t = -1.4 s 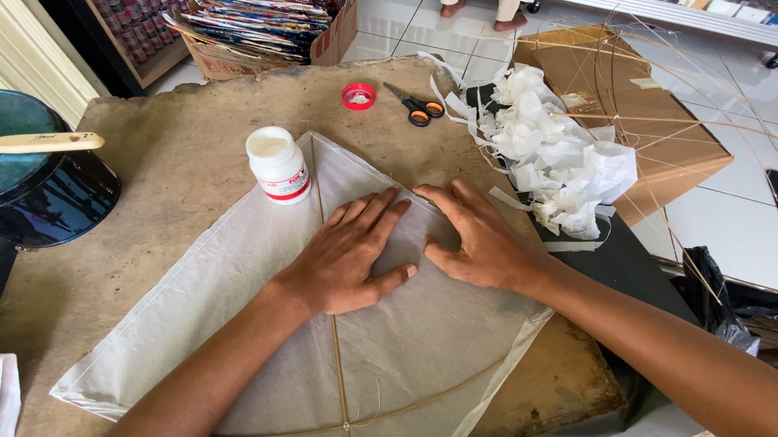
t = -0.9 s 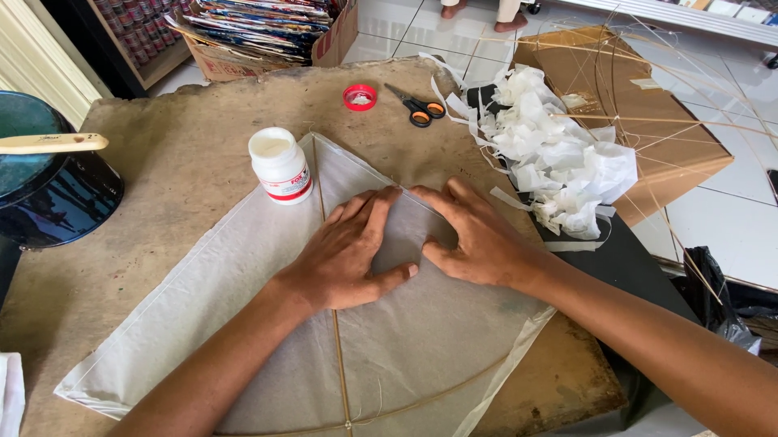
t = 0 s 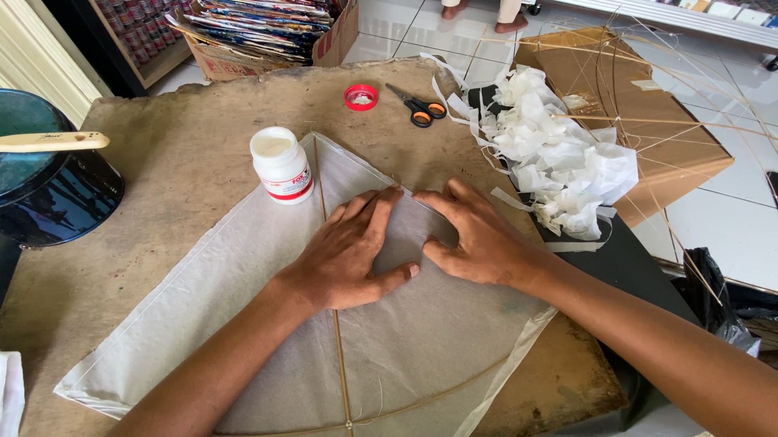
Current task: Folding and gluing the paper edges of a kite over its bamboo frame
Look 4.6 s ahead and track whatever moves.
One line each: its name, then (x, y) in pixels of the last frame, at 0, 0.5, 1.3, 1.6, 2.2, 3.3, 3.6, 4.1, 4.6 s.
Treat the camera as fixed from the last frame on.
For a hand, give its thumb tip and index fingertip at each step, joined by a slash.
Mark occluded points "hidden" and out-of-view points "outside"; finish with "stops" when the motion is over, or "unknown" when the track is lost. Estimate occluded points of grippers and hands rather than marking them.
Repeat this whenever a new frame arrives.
right hand: (432, 243)/(408, 196) (434, 240)/(412, 193) (450, 253)/(454, 229) (449, 255)/(458, 225) (446, 257)/(414, 208) (452, 244)/(417, 193) (450, 247)/(414, 202) (453, 245)/(447, 211) (462, 246)/(447, 215)

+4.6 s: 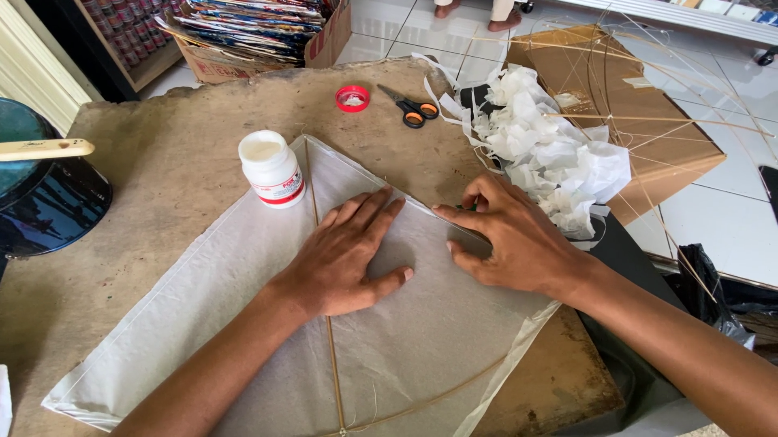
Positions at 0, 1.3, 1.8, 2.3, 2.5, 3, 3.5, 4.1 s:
left hand: (408, 274)/(400, 204) (410, 274)/(400, 200) (411, 273)/(397, 200) (408, 274)/(398, 199) (408, 274)/(399, 194) (400, 279)/(375, 171) (404, 265)/(379, 151) (399, 257)/(398, 205)
right hand: (457, 247)/(441, 215) (466, 254)/(455, 234) (459, 254)/(428, 212) (460, 252)/(453, 218) (464, 251)/(448, 212) (459, 252)/(433, 208) stops

